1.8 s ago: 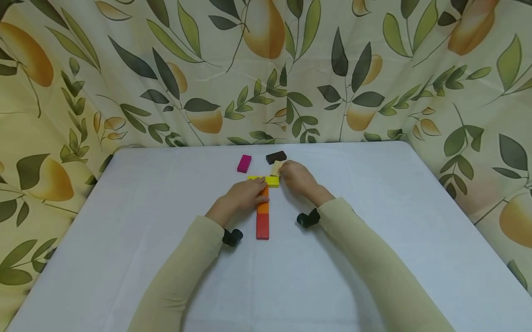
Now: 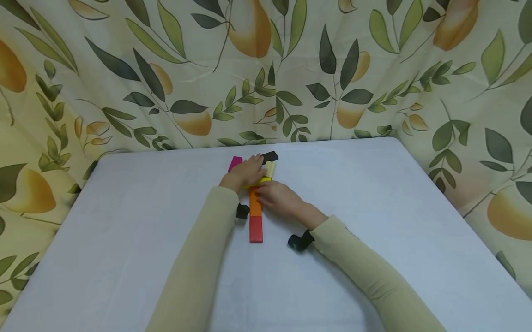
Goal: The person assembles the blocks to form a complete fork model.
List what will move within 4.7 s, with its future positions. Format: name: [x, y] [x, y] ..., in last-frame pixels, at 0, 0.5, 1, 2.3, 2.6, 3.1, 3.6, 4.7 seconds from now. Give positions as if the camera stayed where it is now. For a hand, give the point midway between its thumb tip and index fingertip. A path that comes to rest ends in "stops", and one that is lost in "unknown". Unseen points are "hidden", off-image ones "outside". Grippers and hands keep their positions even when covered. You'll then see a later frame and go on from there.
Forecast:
dark brown block: [267, 158] [267, 158] [260, 159] [259, 162] stops

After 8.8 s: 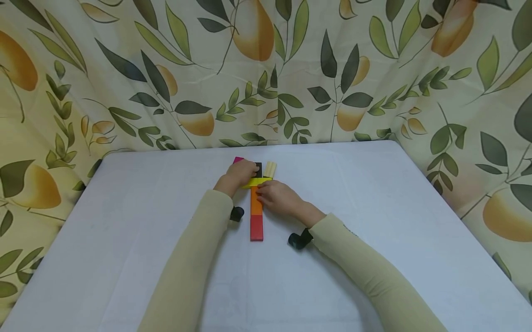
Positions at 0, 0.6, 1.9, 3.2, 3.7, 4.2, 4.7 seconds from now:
left hand: [267, 172] [251, 162] [248, 170] [250, 173] [251, 174] stops

